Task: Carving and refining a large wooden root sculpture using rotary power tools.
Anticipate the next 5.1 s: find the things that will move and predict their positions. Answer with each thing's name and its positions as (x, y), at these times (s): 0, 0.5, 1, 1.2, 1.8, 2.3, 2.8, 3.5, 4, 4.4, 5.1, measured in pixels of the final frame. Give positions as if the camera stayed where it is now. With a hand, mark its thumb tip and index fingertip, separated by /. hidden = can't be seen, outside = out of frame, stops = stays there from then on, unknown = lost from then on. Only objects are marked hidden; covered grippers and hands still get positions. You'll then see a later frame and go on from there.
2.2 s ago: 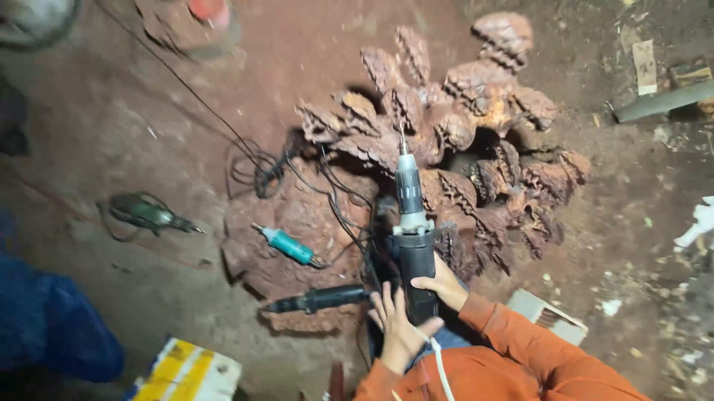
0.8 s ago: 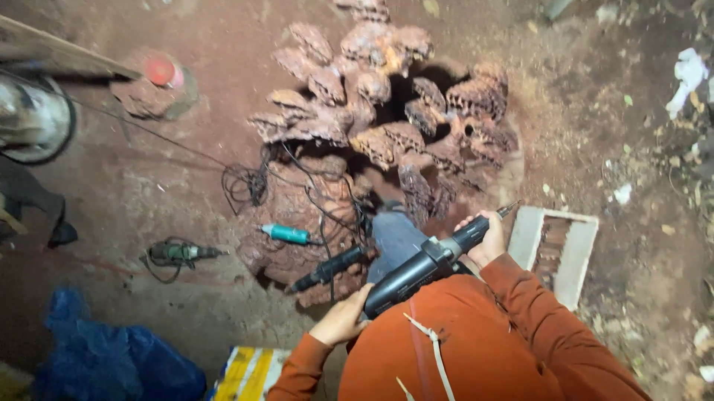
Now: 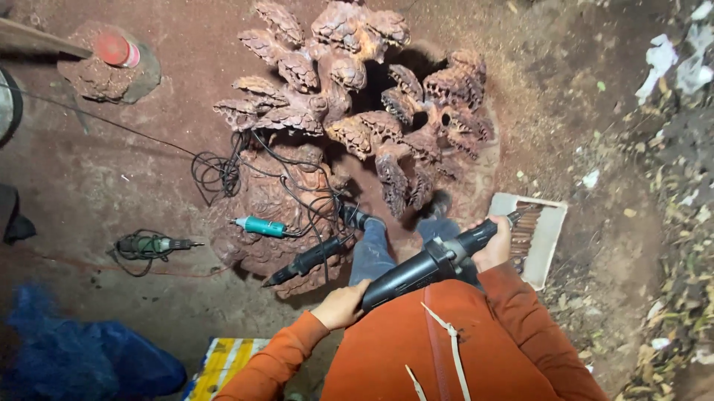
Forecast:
large black and silver die grinder: (443, 255) (411, 210) (396, 164) (410, 155) (414, 150) stops
left hand: (361, 310)/(369, 283) (402, 268)/(385, 243) (432, 209)/(395, 187) (445, 196)/(412, 178) (435, 191)/(414, 171) (433, 191)/(413, 171) (434, 193)/(413, 172) (439, 194)/(417, 174) (434, 192)/(412, 171) (439, 192)/(415, 171) (445, 194)/(421, 172)
right hand: (493, 213)/(489, 219) (427, 142)/(429, 148) (365, 115)/(384, 102) (378, 111)/(408, 83) (380, 103)/(409, 68) (383, 100)/(401, 75) (388, 105)/(407, 69) (385, 105)/(410, 69) (390, 98)/(416, 64) (391, 104)/(415, 68) (386, 105)/(407, 70)

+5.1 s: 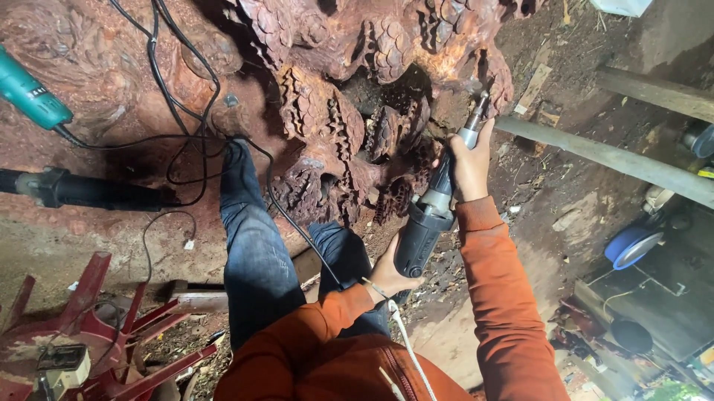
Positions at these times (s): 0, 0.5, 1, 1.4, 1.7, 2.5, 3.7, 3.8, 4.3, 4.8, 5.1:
large black and silver die grinder: (434, 208) (438, 208) (435, 212) (435, 212) (435, 207) (434, 205) (431, 197) (428, 195) (424, 195) (431, 200) (435, 202)
left hand: (430, 279)/(412, 222) (434, 280)/(418, 227) (431, 282)/(414, 227) (432, 282)/(412, 227) (431, 275)/(414, 221) (429, 274)/(413, 221) (424, 267)/(412, 220) (416, 260)/(404, 213) (415, 261)/(397, 213) (424, 272)/(410, 218) (427, 273)/(415, 221)

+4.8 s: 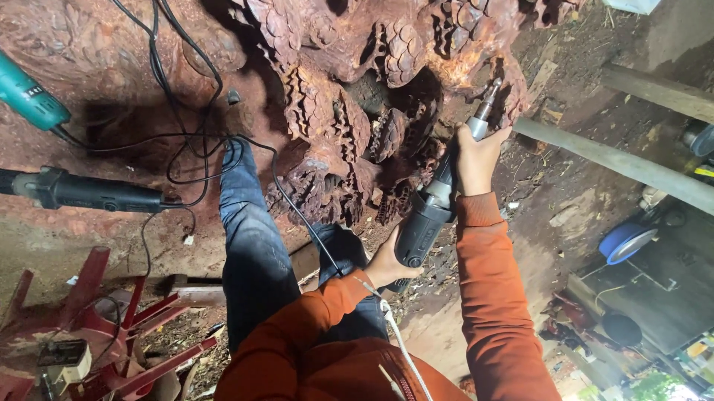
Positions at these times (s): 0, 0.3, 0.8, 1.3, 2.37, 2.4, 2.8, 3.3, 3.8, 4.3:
large black and silver die grinder: (435, 199) (439, 202) (430, 190) (430, 191) (426, 184) (426, 185) (431, 192) (435, 199) stops
left hand: (425, 272)/(413, 217) (429, 273)/(417, 220) (416, 265)/(407, 218) (414, 266)/(407, 220) (412, 262)/(402, 212) (411, 262)/(400, 212) (414, 264)/(407, 215) (422, 267)/(415, 217) stops
right hand: (459, 122)/(509, 120) (461, 125)/(506, 117) (460, 111)/(507, 123) (459, 114)/(511, 119) (457, 108)/(505, 121) (458, 108)/(504, 122) (459, 114)/(509, 120) (461, 122)/(506, 118) (458, 121)/(502, 119) (461, 116)/(503, 116)

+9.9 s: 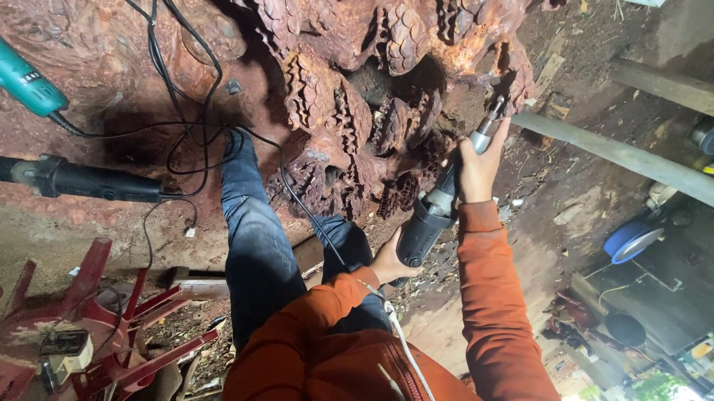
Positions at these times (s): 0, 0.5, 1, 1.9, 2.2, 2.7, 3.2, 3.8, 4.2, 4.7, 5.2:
large black and silver die grinder: (436, 207) (435, 209) (437, 207) (435, 210) (432, 211) (430, 218) (423, 215) (419, 217) (424, 215) (422, 208) (423, 201)
left hand: (426, 269)/(416, 220) (423, 268)/(414, 218) (427, 268)/(416, 219) (422, 270)/(413, 220) (422, 273)/(411, 223) (417, 276)/(408, 228) (410, 275)/(400, 228) (395, 273)/(386, 223) (400, 273)/(391, 222) (403, 268)/(393, 215) (412, 262)/(408, 220)
right hand: (462, 135)/(512, 113) (463, 139)/(514, 115) (464, 133)/(518, 115) (461, 139)/(513, 118) (458, 142)/(500, 121) (462, 152)/(501, 128) (448, 145)/(490, 122) (460, 148)/(500, 120) (468, 147)/(505, 119) (455, 140)/(510, 121) (456, 120)/(503, 121)

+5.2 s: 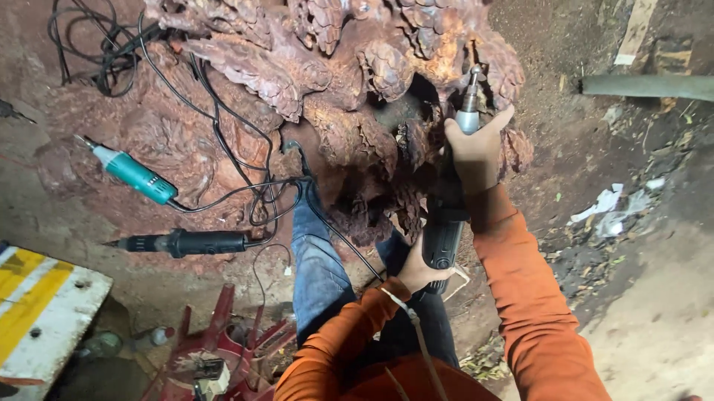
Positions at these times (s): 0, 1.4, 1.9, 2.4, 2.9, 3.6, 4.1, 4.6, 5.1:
right hand: (457, 121)/(514, 104) (453, 113)/(509, 103) (454, 126)/(508, 105) (457, 129)/(507, 110) (462, 128)/(513, 112) (462, 120)/(515, 110) (464, 137)/(513, 113) (461, 132)/(508, 109) (464, 131)/(514, 105)

